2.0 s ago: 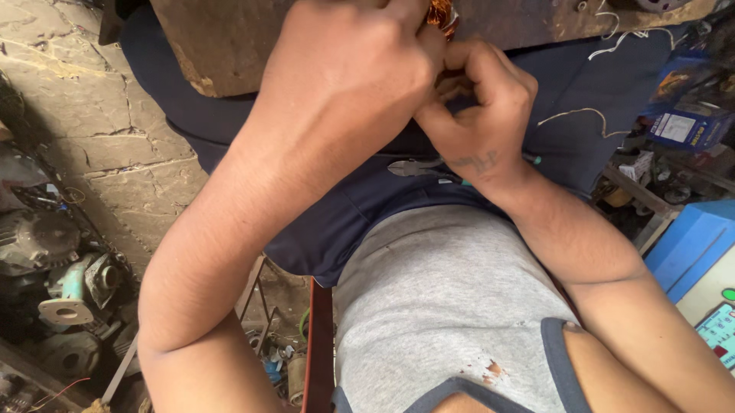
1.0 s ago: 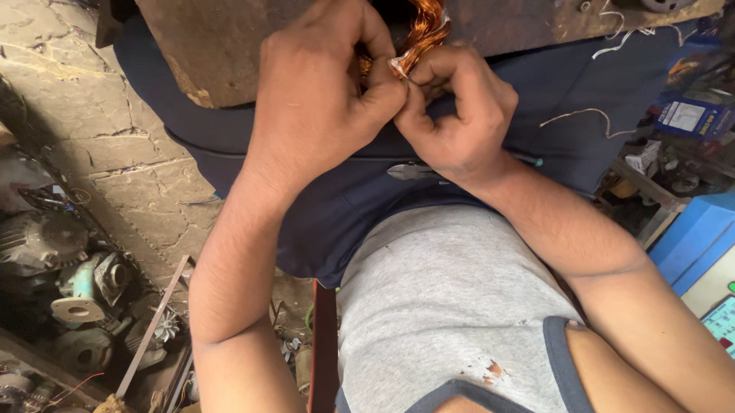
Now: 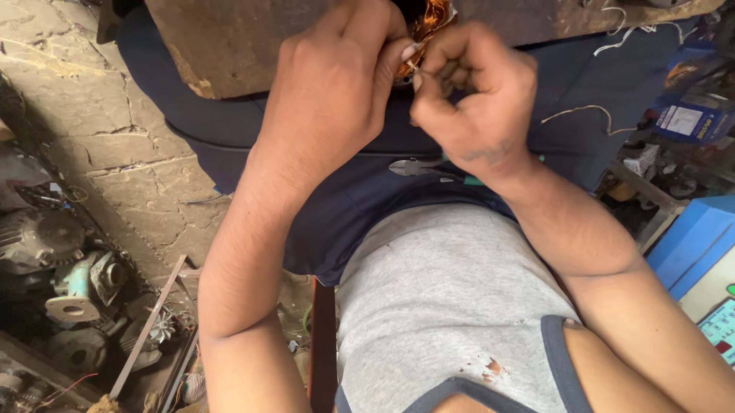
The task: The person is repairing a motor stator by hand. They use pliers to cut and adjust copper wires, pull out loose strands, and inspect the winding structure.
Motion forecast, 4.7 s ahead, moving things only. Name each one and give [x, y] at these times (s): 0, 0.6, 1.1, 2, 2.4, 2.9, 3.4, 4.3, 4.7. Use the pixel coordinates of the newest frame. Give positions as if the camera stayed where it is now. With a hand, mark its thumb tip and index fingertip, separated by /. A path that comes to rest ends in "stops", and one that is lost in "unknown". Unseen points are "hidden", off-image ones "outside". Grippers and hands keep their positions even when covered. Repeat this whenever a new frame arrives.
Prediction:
copper-wound stator with white lacing: [413, 23] [400, 26] [400, 25] [394, 31] [396, 51] [408, 85] [394, 39] stops
cutting pliers with teal and black handles: [446, 170] [445, 168] [484, 174] [471, 150] [473, 139] [452, 176] [449, 145] [440, 149] [442, 145]
left hand: [398, 43]/[385, 39] [399, 79]/[374, 46] [412, 82]/[379, 54] [408, 86]/[404, 82] [407, 92]/[393, 87] [401, 120]/[402, 118] [394, 104]/[382, 97] [392, 104]/[386, 103] [397, 108]/[390, 105]
right hand: [421, 70]/[430, 71] [446, 176]/[473, 166] [497, 193]/[495, 175] [472, 182]/[459, 177] [461, 168]/[440, 153] [450, 198]/[433, 187] [463, 177]/[443, 177] [456, 178]/[430, 180] [458, 178]/[433, 180]

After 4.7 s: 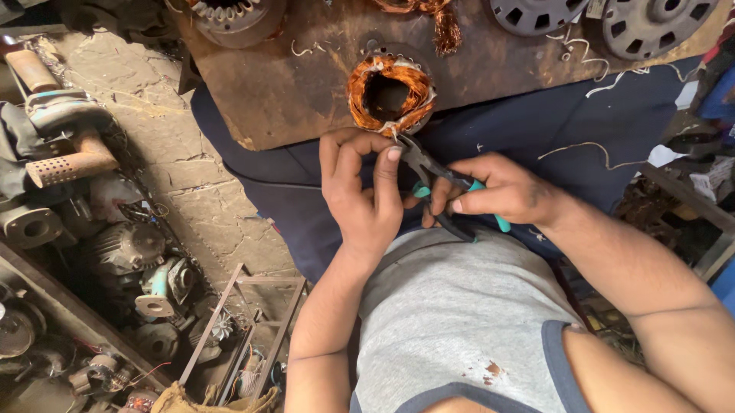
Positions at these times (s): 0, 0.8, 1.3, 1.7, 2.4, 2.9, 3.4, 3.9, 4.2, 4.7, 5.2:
copper-wound stator with white lacing: [392, 93] [395, 94] [391, 91] [400, 117] outside [415, 8] [415, 23] [397, 13] [395, 8] [394, 30] [391, 3]
cutting pliers with teal and black handles: [441, 180] [440, 178] [440, 183] [439, 208] [470, 146] [477, 140] [514, 39] [508, 25] [506, 24] [505, 22] outside
left hand: [393, 149]/[386, 147] [406, 143]/[388, 138] [411, 143]/[387, 132] [411, 151]/[402, 127] [398, 34]/[423, 1] [444, 37]/outside [438, 5]/outside [427, 3]/outside outside [422, 0]/outside [421, 60]/[409, 38]
right hand: [460, 210]/[438, 211] [458, 205]/[438, 208] [462, 206]/[444, 210] [453, 226]/[448, 222] [477, 180]/[486, 148] [484, 158]/[493, 139] [548, 90]/[528, 43] [549, 75]/[517, 31] [552, 71]/[520, 28] [549, 64]/[519, 26] [581, 6]/outside

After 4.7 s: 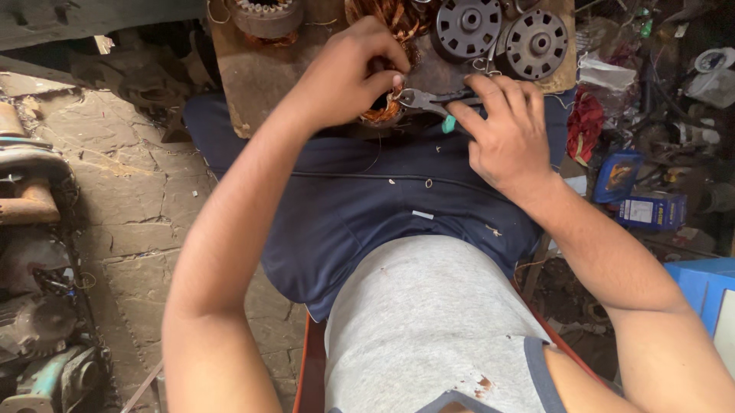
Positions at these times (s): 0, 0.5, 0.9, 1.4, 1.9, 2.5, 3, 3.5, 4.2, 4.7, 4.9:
copper-wound stator with white lacing: [380, 100] [380, 82] [381, 83] [382, 82] [383, 82] [379, 82] stops
cutting pliers with teal and black handles: [446, 104] [449, 92] [450, 91] [455, 93] [454, 100] [459, 117] [447, 110] [449, 106] [454, 109] [478, 135] [446, 195]
left hand: [398, 84]/[398, 70] [397, 120]/[391, 100] [393, 115]/[395, 108] [399, 114]/[397, 109] [400, 115]/[398, 112] [403, 106]/[393, 116] [404, 106]/[391, 116] [401, 107]/[391, 121] [405, 107]/[394, 119] [406, 103]/[390, 114] [400, 108]/[388, 111]
right hand: [475, 131]/[454, 105] [487, 100]/[465, 90] [490, 92]/[462, 82] [485, 98]/[476, 83] [486, 106]/[494, 100] [467, 139]/[462, 140] [476, 123]/[461, 108] [474, 115]/[474, 102] [483, 130]/[475, 112] [492, 158]/[478, 148] [472, 213]/[458, 193]

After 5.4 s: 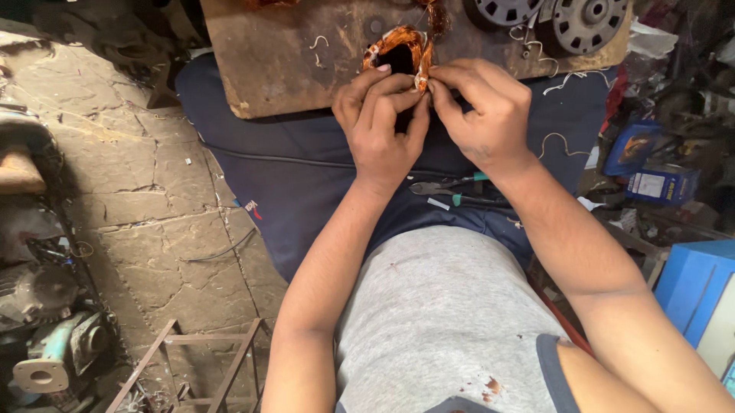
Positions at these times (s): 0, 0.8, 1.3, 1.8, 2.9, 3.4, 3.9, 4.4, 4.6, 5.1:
copper-wound stator with white lacing: [399, 62] [399, 61] [400, 59] [397, 63] [403, 59] [410, 65] [406, 56] [411, 51] [415, 46] [411, 61]
left hand: [426, 93]/[414, 95] [425, 96]/[414, 96] [427, 92]/[413, 92] [412, 87]/[401, 64] [413, 91]/[407, 69] [383, 80]/[375, 66] [404, 49]/[381, 12] [399, 48]/[395, 8] [395, 52]/[393, 8] [397, 58]/[397, 23]
right hand: [433, 79]/[436, 68] [441, 77]/[444, 72] [437, 77]/[445, 73] [443, 83]/[442, 73] [488, 38]/[491, 43] [547, 70]/[547, 71] [415, 67]/[447, 35] [416, 59]/[439, 13] [417, 60]/[444, 15] [428, 62]/[438, 34]

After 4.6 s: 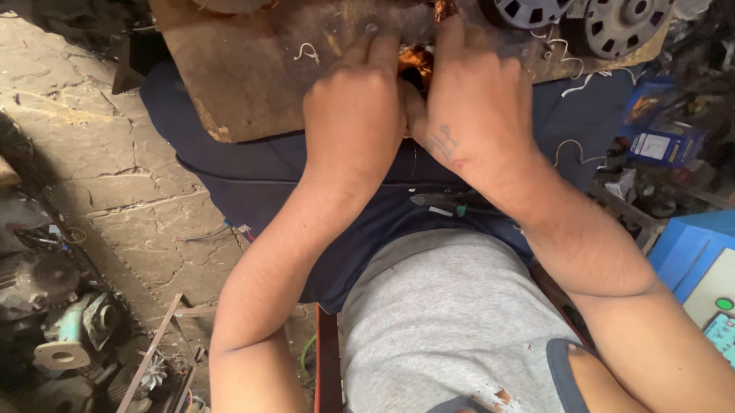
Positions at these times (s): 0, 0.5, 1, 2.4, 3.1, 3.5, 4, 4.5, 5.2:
copper-wound stator with white lacing: [413, 85] [409, 108] [417, 111] hidden [387, 102] [406, 94] [415, 81] [409, 78] [396, 75]
left hand: [390, 84]/[386, 35] [392, 95]/[391, 56] [396, 146]/[362, 84] [371, 164]/[378, 161] [388, 146]/[380, 95] [398, 123]/[397, 91] [403, 121]/[398, 91] [388, 98]/[386, 74] [387, 112]/[381, 83]
right hand: [414, 89]/[447, 37] [428, 95]/[439, 63] [425, 85]/[426, 40] unknown

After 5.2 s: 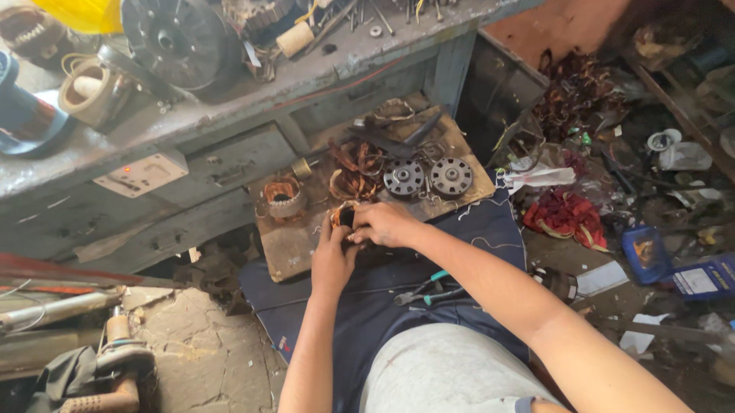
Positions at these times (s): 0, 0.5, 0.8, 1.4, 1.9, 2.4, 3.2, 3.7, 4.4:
copper-wound stator with white lacing: [349, 220] [344, 224] [317, 219] [326, 193] [346, 225] [332, 215] [333, 209] [349, 210] [348, 196]
cutting pliers with teal and black handles: [427, 291] [427, 291] [427, 291] [438, 243] [448, 196] [422, 244] [419, 241] [428, 239] [421, 302]
left hand: [359, 246]/[349, 230] [354, 250]/[309, 216] [301, 251]/[303, 200] [297, 219]/[327, 169] [328, 275]/[325, 190] [323, 261]/[310, 191] [334, 253]/[309, 189] [331, 246]/[337, 183] [328, 220]/[342, 175]
right hand: [356, 240]/[359, 232] [358, 244]/[352, 230] [339, 238]/[328, 211] [410, 306]/[401, 267] [438, 228]/[440, 212] [426, 253]/[418, 241] [428, 243]/[416, 232] [439, 245]/[430, 235] [443, 309]/[424, 297]

